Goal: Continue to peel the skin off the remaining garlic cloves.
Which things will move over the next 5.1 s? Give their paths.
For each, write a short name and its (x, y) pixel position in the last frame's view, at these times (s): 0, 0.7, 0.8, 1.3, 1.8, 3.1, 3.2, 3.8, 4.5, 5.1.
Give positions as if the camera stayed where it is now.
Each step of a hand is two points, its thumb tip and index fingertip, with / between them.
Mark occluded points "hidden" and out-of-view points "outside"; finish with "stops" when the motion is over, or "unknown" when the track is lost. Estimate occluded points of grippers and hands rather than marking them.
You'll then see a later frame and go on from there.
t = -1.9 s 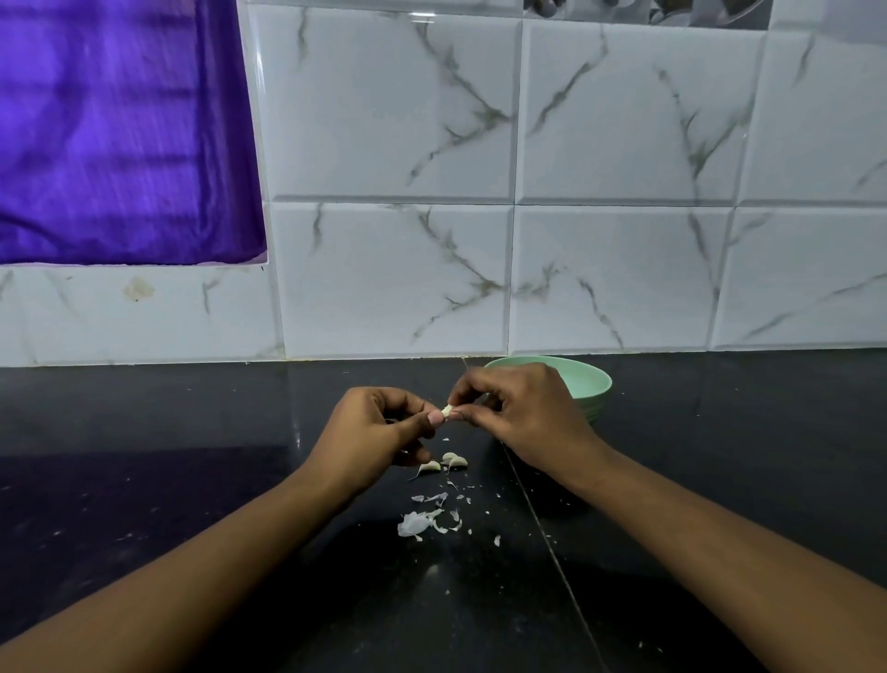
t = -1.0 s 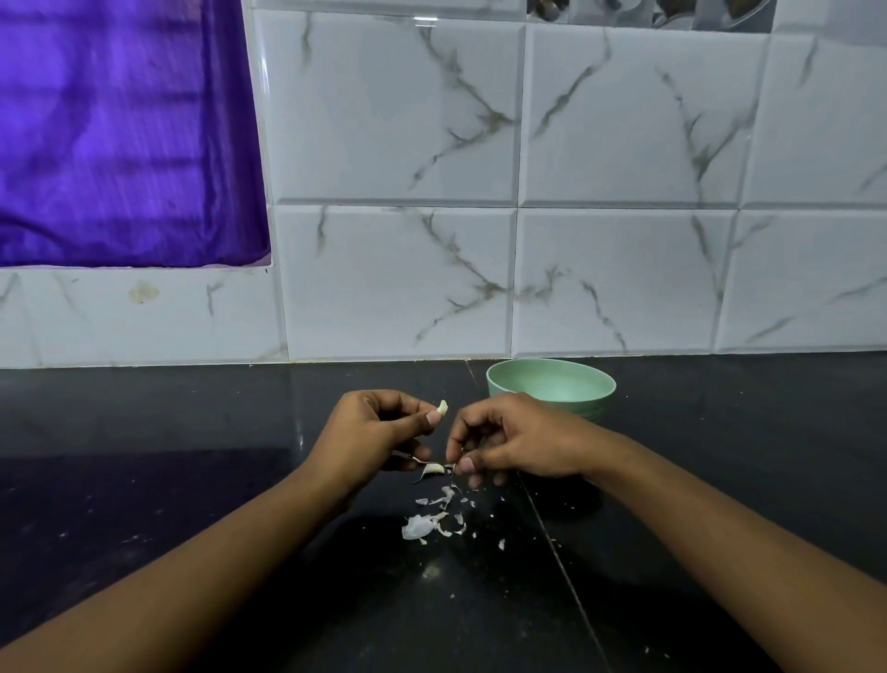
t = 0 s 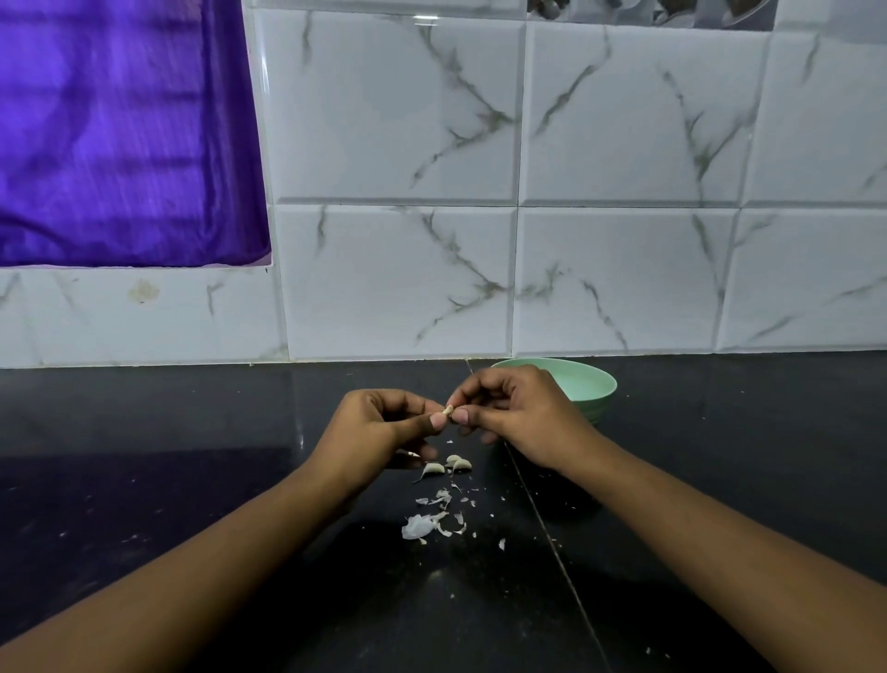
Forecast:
left hand: (445, 418)/(447, 417) (440, 410)/(447, 417) (442, 412)/(449, 419) (443, 411)/(445, 420) (436, 399)/(437, 407) (435, 402)/(440, 411) (440, 409)/(443, 416) (433, 409)/(439, 417) (435, 416)/(440, 425) (445, 408)/(446, 417)
right hand: (451, 414)/(450, 408) (450, 460)/(473, 445) (452, 447)/(472, 429) (448, 411)/(453, 407) (449, 403)/(456, 405) (448, 409)/(456, 409) (451, 414)/(453, 412) (448, 417)/(456, 419) (446, 426)/(457, 426) (458, 411)/(459, 422)

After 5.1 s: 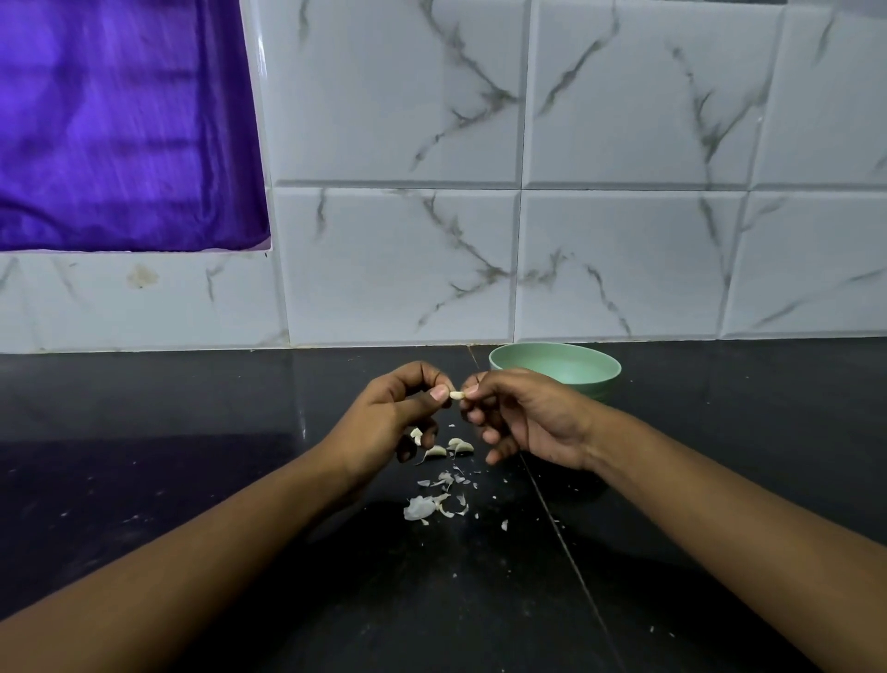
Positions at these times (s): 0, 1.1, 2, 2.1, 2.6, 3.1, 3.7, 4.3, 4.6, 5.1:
small garlic clove: (456, 395) (466, 402) (438, 398) (438, 395) (462, 393) (451, 428) (452, 423) hidden hidden hidden
left hand: (447, 391)/(447, 399) (449, 444)/(409, 465) (434, 400)/(452, 410) (436, 397)/(451, 416) (421, 379)/(440, 407) (419, 386)/(435, 409) (424, 394)/(439, 414) (432, 410)/(439, 421) (436, 430)/(419, 443) (429, 437)/(441, 425)
right hand: (459, 393)/(461, 404) (457, 391)/(467, 420) (464, 375)/(459, 388) (450, 404)/(438, 384) (459, 396)/(463, 389) (447, 432)/(449, 428) (453, 422)/(448, 415) (565, 320)/(547, 309) (468, 436)/(464, 435) (467, 449)/(465, 440)

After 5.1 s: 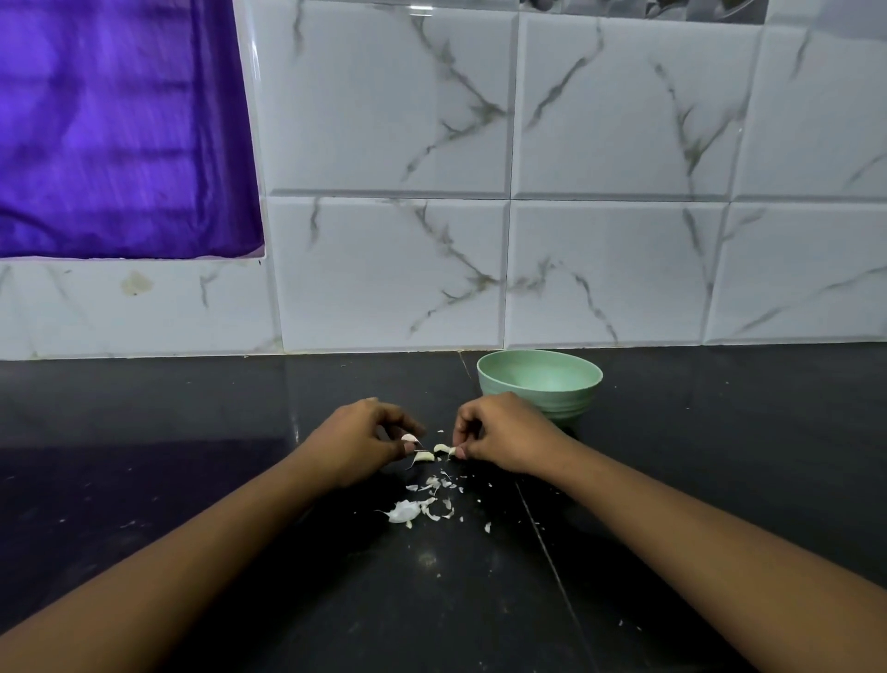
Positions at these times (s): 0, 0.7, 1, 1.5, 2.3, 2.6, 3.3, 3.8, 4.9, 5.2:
garlic clove with thin stem: (452, 451) (447, 437) (450, 434) (456, 429) (429, 401) (421, 405) (436, 414) (442, 400) (439, 406) (465, 437)
left hand: (417, 442)/(429, 430) (421, 441)/(428, 428) (419, 455)/(423, 426) (412, 428)/(418, 408) (424, 405)/(430, 409) (418, 407)/(420, 414) (431, 420)/(426, 422) (428, 413)/(428, 413) (432, 408)/(431, 420) (411, 402)/(411, 410)
right hand: (454, 454)/(453, 445) (476, 421)/(451, 417) (447, 438)/(432, 432) (452, 419)/(452, 418) (435, 416)/(437, 416) (439, 414)/(432, 444) (435, 421)/(432, 414) (434, 409)/(433, 398) (431, 411)/(433, 403) (463, 436)/(460, 435)

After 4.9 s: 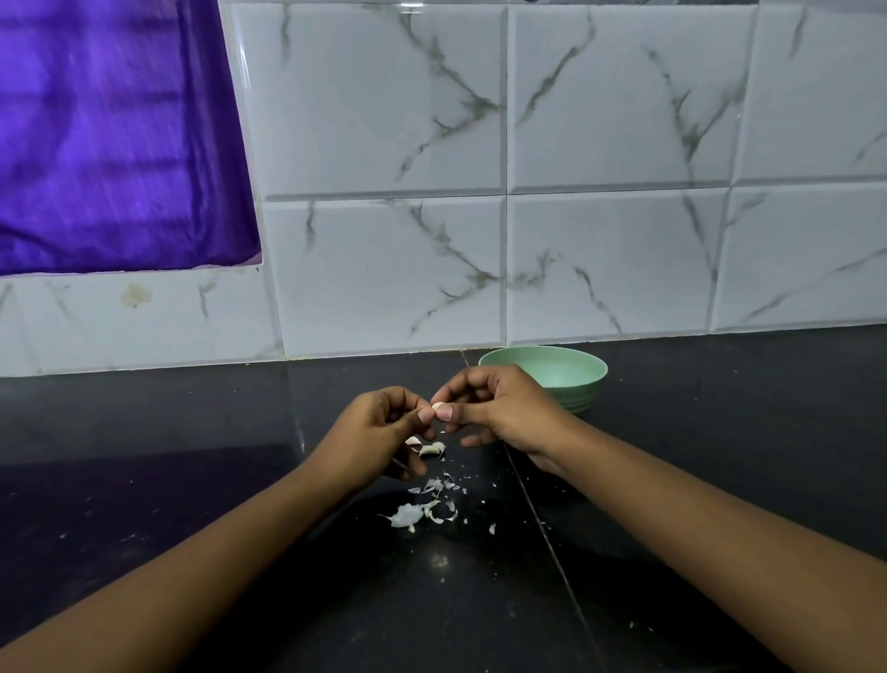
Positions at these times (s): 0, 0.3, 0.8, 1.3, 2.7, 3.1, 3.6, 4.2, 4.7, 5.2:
garlic clove with thin stem: (439, 407) (467, 437) (465, 437) (463, 437) (437, 410) (436, 396) (433, 395) (435, 398) (417, 389) (425, 408)
left hand: (432, 408)/(432, 421) (411, 404)/(412, 412) (415, 460)/(395, 430) (415, 462)/(395, 432) (439, 423)/(438, 406) (442, 406)/(440, 392) (434, 404)/(432, 392) (437, 410)/(436, 392) (421, 394)/(428, 387) (423, 412)/(437, 405)
right hand: (431, 412)/(433, 404) (466, 436)/(462, 435) (467, 443)/(461, 446) (463, 436)/(459, 437) (438, 413)/(432, 410) (434, 403)/(440, 393) (434, 389)/(436, 398) (433, 395)/(432, 406) (434, 432)/(445, 432) (449, 438)/(434, 443)

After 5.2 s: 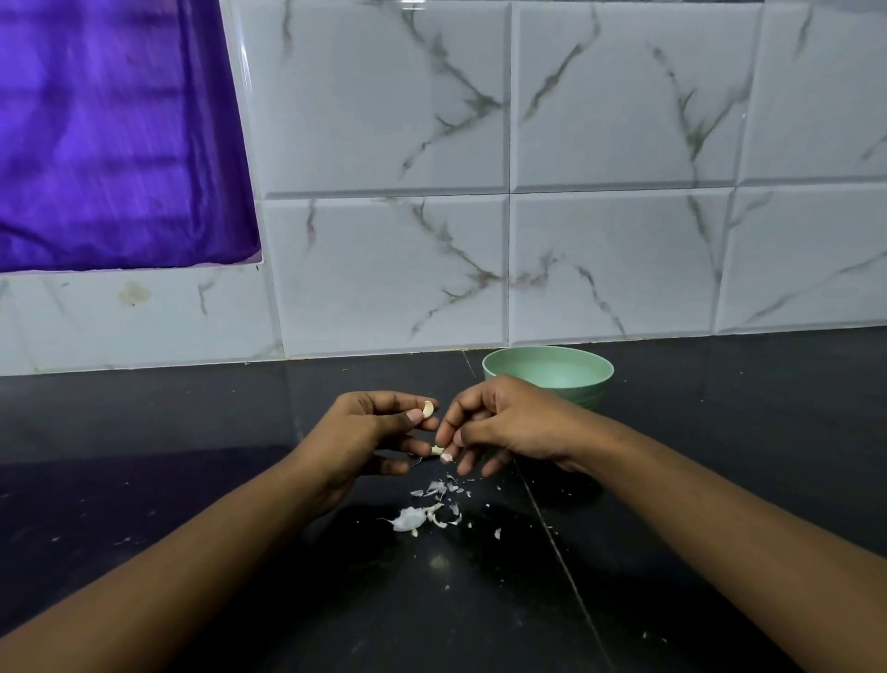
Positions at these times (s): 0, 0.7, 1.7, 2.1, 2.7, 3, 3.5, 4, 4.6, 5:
garlic clove with thin stem: (428, 409) (434, 419) (445, 424) (454, 430) (453, 424) stops
left hand: (426, 413)/(440, 405) (430, 423)/(436, 422) (437, 424)/(435, 421) (447, 427)/(437, 412) (447, 419)/(432, 408) (440, 414)/(440, 400) stops
right hand: (452, 440)/(437, 445) (438, 442)/(427, 445) (448, 417)/(448, 422) (462, 420)/(459, 431) (456, 416)/(455, 426) (455, 416)/(454, 420) (440, 422)/(443, 419) (440, 421)/(455, 423) stops

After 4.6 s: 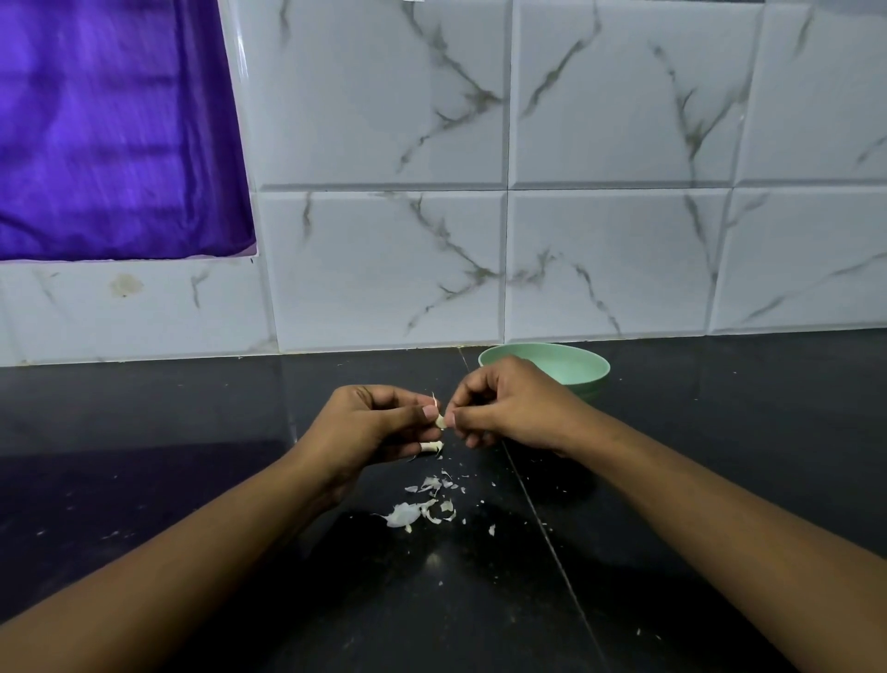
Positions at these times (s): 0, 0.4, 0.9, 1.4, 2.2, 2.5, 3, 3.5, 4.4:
right hand: (440, 419)/(444, 423) (442, 415)/(447, 423) (442, 411)/(443, 419) (451, 433)/(451, 440) (448, 406)/(456, 413) (456, 437)/(457, 456) (457, 423)/(445, 430) (437, 424)/(436, 426) (451, 401)/(454, 397)

